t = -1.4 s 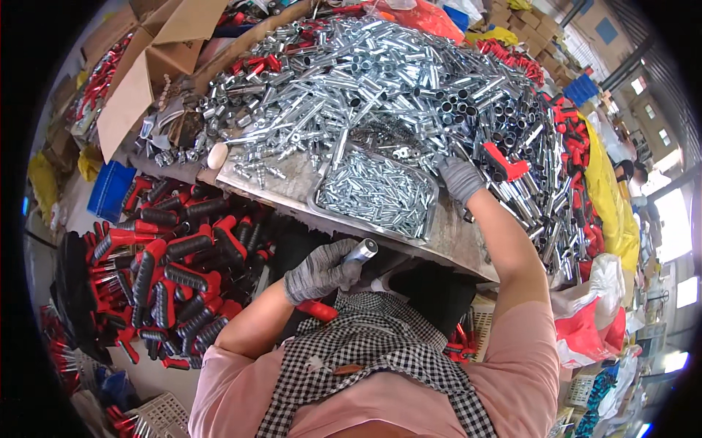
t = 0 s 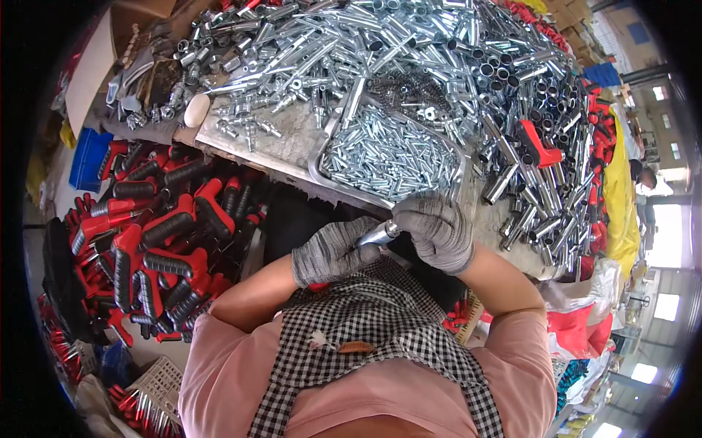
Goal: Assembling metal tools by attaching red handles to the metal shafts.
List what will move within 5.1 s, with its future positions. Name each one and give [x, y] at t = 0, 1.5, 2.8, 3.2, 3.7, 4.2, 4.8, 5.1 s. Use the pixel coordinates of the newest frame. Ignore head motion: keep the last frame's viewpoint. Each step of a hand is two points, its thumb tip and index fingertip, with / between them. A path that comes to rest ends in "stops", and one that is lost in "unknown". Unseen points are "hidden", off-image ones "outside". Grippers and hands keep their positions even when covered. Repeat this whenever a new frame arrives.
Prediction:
metal shaft tool with red handle: [356, 247] [365, 263] [369, 274] [361, 278] [362, 280] [359, 281] [379, 276] [403, 261]
small metal tip fitting: [395, 228] [421, 247] [422, 263] [414, 269] [408, 272] [409, 273] [437, 277] [474, 228]
left hand: [380, 257]/[386, 229] [383, 266]/[396, 247] [384, 285]/[388, 262] [367, 295]/[375, 264] [374, 299]/[383, 271] [367, 298]/[376, 268] [393, 289]/[404, 268] [426, 261]/[426, 241]
right hand: [405, 237]/[398, 221] [416, 255]/[401, 235] [408, 280]/[403, 250] [385, 295]/[392, 259] [379, 305]/[399, 267] [383, 307]/[380, 267] [432, 288]/[425, 264] [454, 265]/[463, 232]

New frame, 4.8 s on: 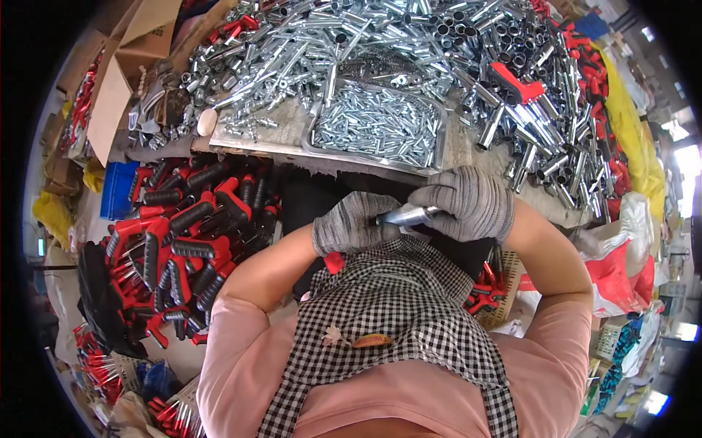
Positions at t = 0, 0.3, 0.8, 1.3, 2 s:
metal shaft tool with red handle: [377, 222] [391, 198] [371, 196] [375, 206] [385, 217]
small metal tip fitting: [432, 211] [452, 151] [285, 123] [288, 149] [300, 172]
left hand: [396, 236]/[404, 214] [416, 197]/[414, 180] [342, 125]/[337, 144] [359, 180]/[362, 175] [387, 221]/[400, 209]
right hand: [432, 227]/[414, 197] [441, 190]/[437, 153] [411, 247]/[415, 210] [422, 264]/[421, 204] [437, 265]/[426, 224]

